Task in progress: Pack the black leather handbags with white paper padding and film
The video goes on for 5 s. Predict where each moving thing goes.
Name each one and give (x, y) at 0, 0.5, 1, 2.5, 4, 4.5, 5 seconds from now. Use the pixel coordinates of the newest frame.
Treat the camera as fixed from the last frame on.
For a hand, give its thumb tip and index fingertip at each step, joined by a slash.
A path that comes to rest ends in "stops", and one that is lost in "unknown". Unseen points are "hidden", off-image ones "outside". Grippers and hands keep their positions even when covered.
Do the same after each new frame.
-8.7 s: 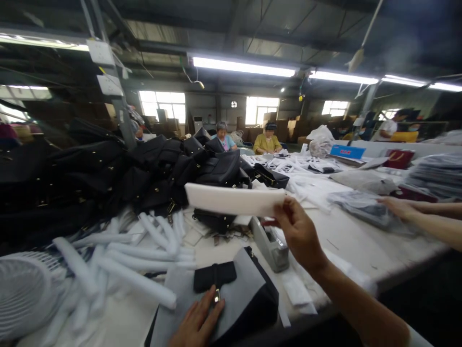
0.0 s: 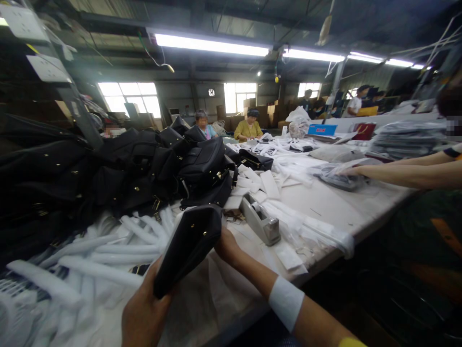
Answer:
black leather handbag: (188, 246) (189, 244) (205, 254) (205, 297) (204, 291) (204, 291) (208, 290)
flat white padding sheet: hidden hidden (193, 239) (200, 305) (197, 301) (203, 299) (209, 297)
white foam tube: hidden hidden hidden (166, 222) (166, 222) (151, 226) (167, 219)
thin translucent wrapping sheet: hidden hidden (157, 278) (158, 295) (156, 296) (156, 296) (154, 300)
left hand: (168, 275)/(163, 257) (173, 273)/(164, 256) (179, 279)/(179, 254) (193, 332)/(212, 297) unknown
right hand: (212, 233)/(203, 233) (215, 290)/(206, 268) (236, 298)/(221, 277) (244, 290)/(229, 283) (244, 317)/(230, 289) (151, 234)/(159, 228) (177, 217)/(176, 226)

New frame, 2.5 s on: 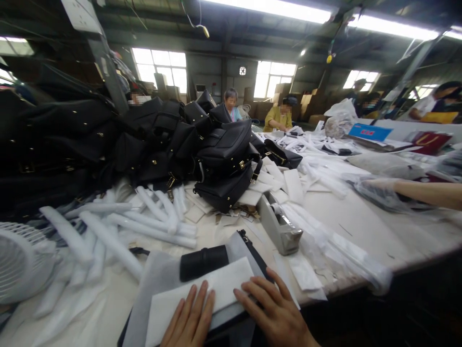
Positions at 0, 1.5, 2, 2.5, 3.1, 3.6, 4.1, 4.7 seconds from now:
flat white padding sheet: (201, 300) (200, 297) (205, 295) (209, 293) (213, 288) (215, 287) (201, 291) (201, 299)
white foam tube: (178, 204) (178, 204) (164, 204) (181, 201) outside outside outside outside
thin translucent wrapping sheet: (160, 280) (158, 279) (158, 279) (155, 283) (153, 290) (156, 288) (157, 286) (161, 278)
right hand: (253, 306)/(236, 290) (247, 333)/(236, 296) (162, 211)/(171, 207) (190, 201)/(188, 210) outside (246, 333)/(230, 322) outside/(235, 337) (253, 318)/(237, 303)

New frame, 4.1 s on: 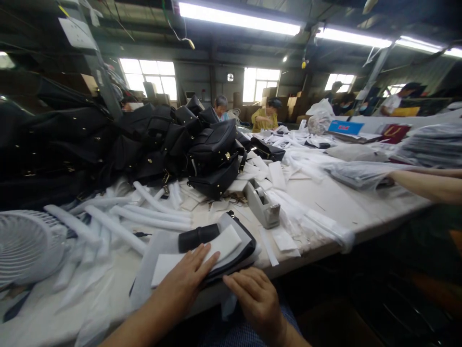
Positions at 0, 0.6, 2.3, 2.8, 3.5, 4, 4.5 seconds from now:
translucent white film strip: hidden hidden (222, 220) (228, 220) (234, 246) (238, 254) (239, 257)
right hand: (236, 285)/(223, 275) (237, 264)/(225, 258) (226, 222)/(218, 226) (232, 225)/(220, 229) (233, 254)/(220, 243) (239, 272)/(225, 256) (240, 270)/(228, 256)

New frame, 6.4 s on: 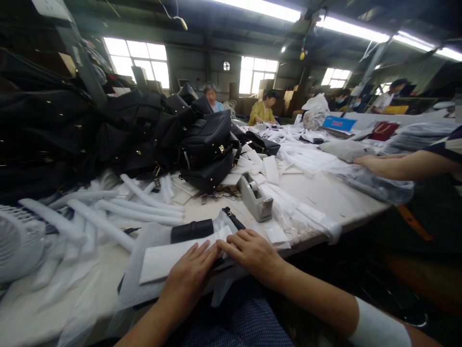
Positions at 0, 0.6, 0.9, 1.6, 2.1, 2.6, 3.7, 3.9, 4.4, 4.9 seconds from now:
translucent white film strip: (225, 236) (223, 228) (223, 228) (226, 232) (230, 242) (230, 264) (238, 262) (230, 245) (229, 249) (235, 255)
left hand: (208, 265)/(221, 246) (205, 260)/(225, 245) (208, 260)/(226, 246) (206, 264)/(231, 253) stops
right hand: (228, 252)/(219, 244) (228, 245)/(222, 239) (237, 257)/(223, 241) (235, 255)/(230, 247) (239, 278)/(233, 268) (242, 294)/(238, 301) (245, 267)/(237, 264) (233, 239)/(225, 242) unknown

